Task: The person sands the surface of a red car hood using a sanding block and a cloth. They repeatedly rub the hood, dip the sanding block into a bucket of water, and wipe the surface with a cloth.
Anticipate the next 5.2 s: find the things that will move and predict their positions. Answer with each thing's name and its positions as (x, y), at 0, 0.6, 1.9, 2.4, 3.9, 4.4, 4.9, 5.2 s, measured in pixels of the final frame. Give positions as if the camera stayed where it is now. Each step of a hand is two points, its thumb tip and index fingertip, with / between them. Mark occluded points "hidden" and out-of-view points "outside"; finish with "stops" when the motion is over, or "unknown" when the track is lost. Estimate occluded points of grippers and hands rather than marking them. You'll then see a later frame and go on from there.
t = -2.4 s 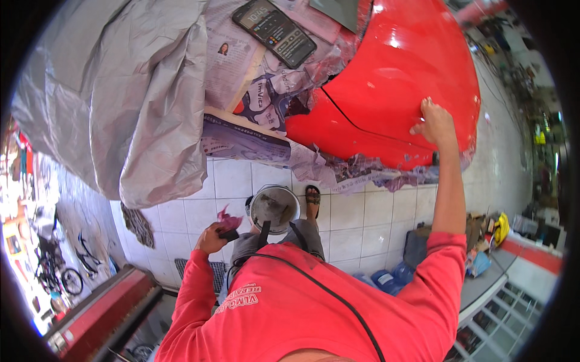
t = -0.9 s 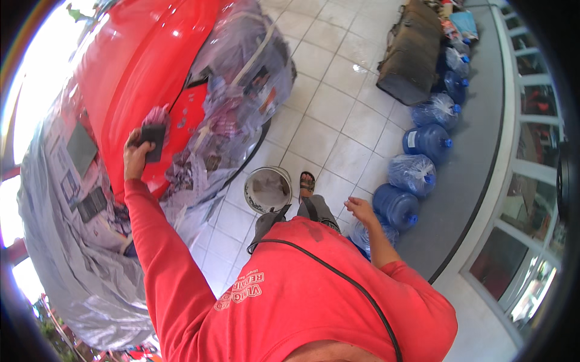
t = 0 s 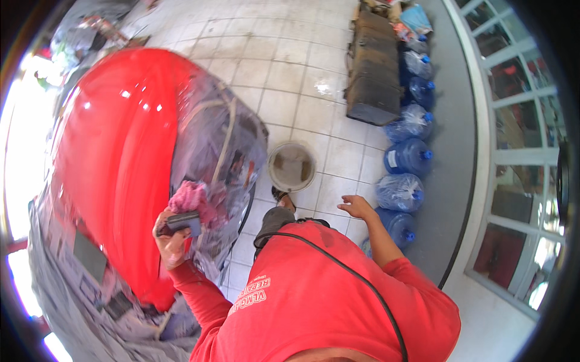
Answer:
black sanding block: (182, 224) (195, 71) (176, 99) (189, 96) (159, 52) (161, 69) (160, 66) (165, 59)
pink cloth: (192, 199) (211, 64) (176, 84) (187, 87) (158, 47) (164, 62) (160, 61) (160, 58)
left hand: (182, 233)/(176, 216) (194, 74)/(188, 66) (174, 101)/(170, 95) (191, 99)/(183, 97) (159, 53)/(152, 55) (161, 66)/(156, 72) (161, 64)/(156, 69) (165, 57)/(160, 62)
right hand: (337, 207)/(342, 198) (359, 177)/(362, 178) (339, 68)/(341, 68) (245, 45)/(246, 45) (308, 9)/(311, 12) (314, 19)/(317, 23) (286, 3)/(289, 6) outside

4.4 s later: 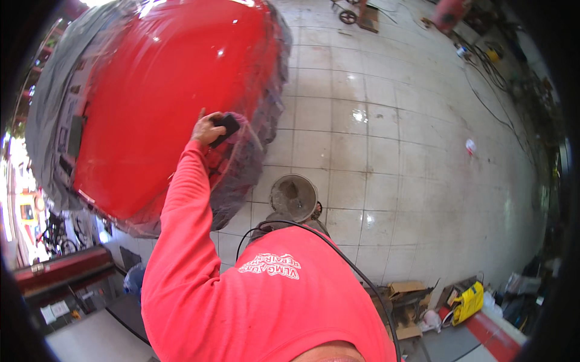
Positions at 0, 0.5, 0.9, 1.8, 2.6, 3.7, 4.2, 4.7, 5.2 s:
black sanding block: (224, 129) (226, 127) (232, 132) (316, 64) (339, 126) (324, 112) (330, 60) (326, 43) (333, 54)
pink cloth: (239, 124) (239, 119) (241, 118) (311, 57) (333, 116) (326, 105) (321, 55) (319, 37) (325, 49)
left hand: (223, 131)/(224, 120) (225, 130)/(225, 120) (231, 134)/(230, 124) (314, 66)/(311, 62) (339, 124)/(329, 123) (326, 110)/(315, 111) (331, 59)/(322, 61) (327, 41)/(317, 43) (333, 52)/(324, 55)
right hand: (349, 277)/(349, 276) (375, 247)/(375, 246) (391, 186)/(393, 184) (436, 9)/(423, 12) outside (393, 62)/(394, 67) (387, 35)/(388, 40) (410, 43)/(412, 47) outside/(333, 3)

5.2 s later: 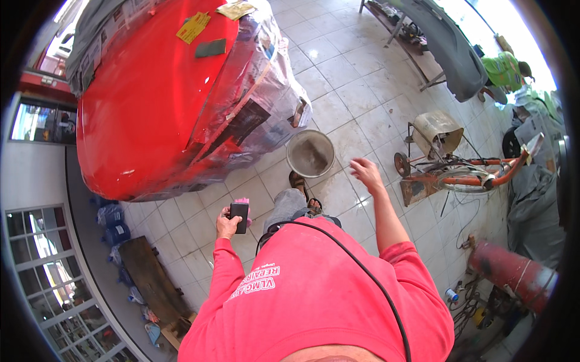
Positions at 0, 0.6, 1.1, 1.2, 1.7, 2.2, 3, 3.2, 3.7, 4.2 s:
black sanding block: (238, 217) (315, 126) (257, 47) (257, 41) (328, 49) (357, 39) (342, 10) (324, 1) outside (330, 3)
pink cloth: (244, 204) (324, 106) (397, 111) (398, 103) (380, 60) (375, 48) (358, 16) (340, 5) (344, 4) (345, 6)
bright yellow printed sandpaper: (193, 27) (193, 27) (193, 27) (193, 27) (193, 27) (193, 27) (197, 44) (195, 46) (200, 46) (195, 64)
left hand: (239, 216)/(234, 208) (311, 130)/(315, 114) (239, 32)/(262, 32) (233, 29)/(257, 27) (319, 32)/(317, 42) (294, 20)/(292, 20) (192, 43)/(188, 38) (192, 44)/(186, 40) (192, 41)/(189, 38) (183, 59)/(174, 71)
right hand: (351, 163)/(350, 162) (334, 105)/(319, 106) (407, 99)/(401, 98) (409, 88)/(399, 91) (373, 48)/(370, 55) (363, 40)/(366, 44) (346, 9)/(349, 13) outside/(332, 3) stops

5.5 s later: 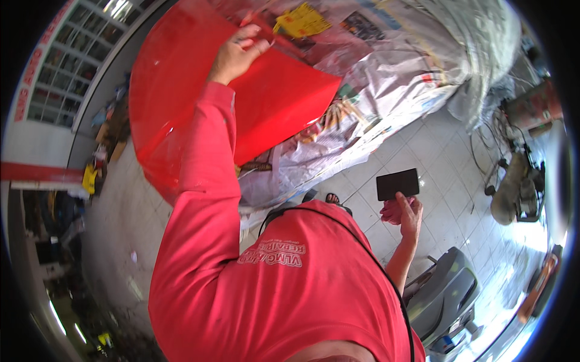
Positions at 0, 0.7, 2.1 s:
black sanding block: (398, 185) (267, 178) (220, 249)
pink cloth: (392, 211) (290, 196) (254, 260)
worn dull yellow sandpaper: hidden (225, 175) (241, 228)
gray sandpaper piece: hidden (201, 172) (201, 264)
left hand: (261, 47)/(253, 33) (213, 168)/(202, 165) (212, 254)/(212, 243)
right hand: (398, 193)/(393, 201) (278, 190)/(273, 180) (241, 246)/(237, 234)

